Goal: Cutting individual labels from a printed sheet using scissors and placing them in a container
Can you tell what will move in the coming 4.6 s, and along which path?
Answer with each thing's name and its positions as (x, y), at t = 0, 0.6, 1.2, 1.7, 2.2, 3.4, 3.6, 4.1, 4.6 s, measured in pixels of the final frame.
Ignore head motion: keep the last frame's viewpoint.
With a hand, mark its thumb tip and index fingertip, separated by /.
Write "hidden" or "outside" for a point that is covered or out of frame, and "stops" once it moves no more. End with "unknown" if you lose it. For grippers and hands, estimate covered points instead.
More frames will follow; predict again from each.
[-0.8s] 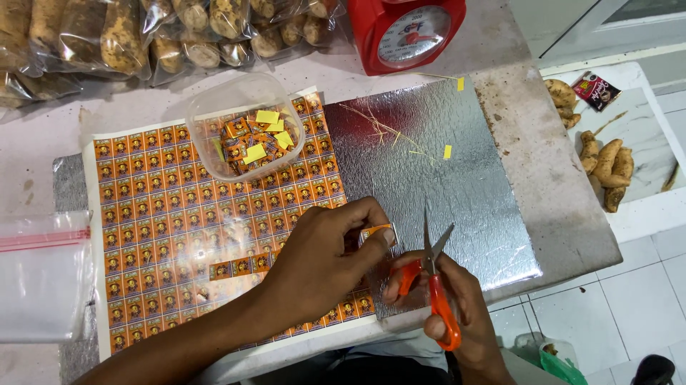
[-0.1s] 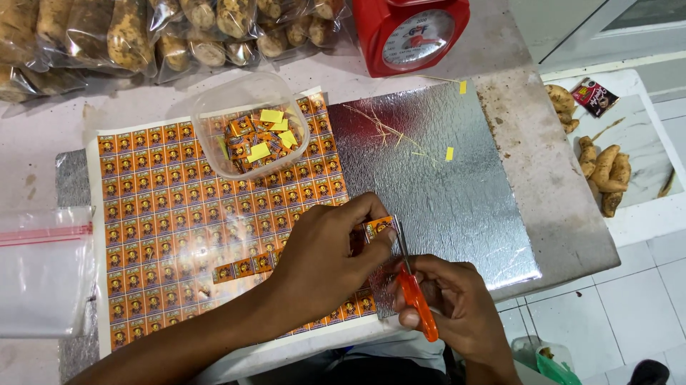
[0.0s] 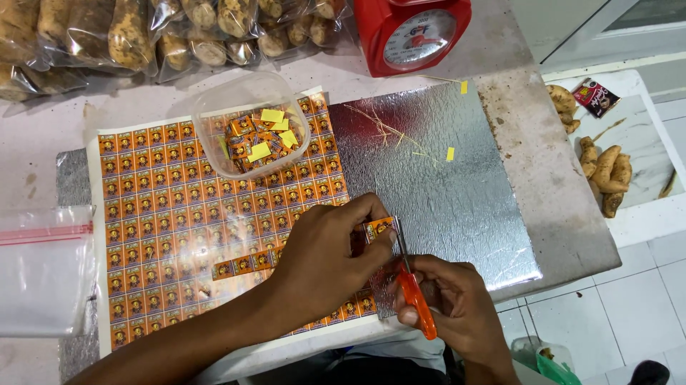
left hand: (393, 234)/(376, 235) (394, 235)/(380, 243) (391, 236)/(378, 243) (394, 237)/(378, 244) (393, 237)/(379, 244) (398, 242)/(381, 250) stops

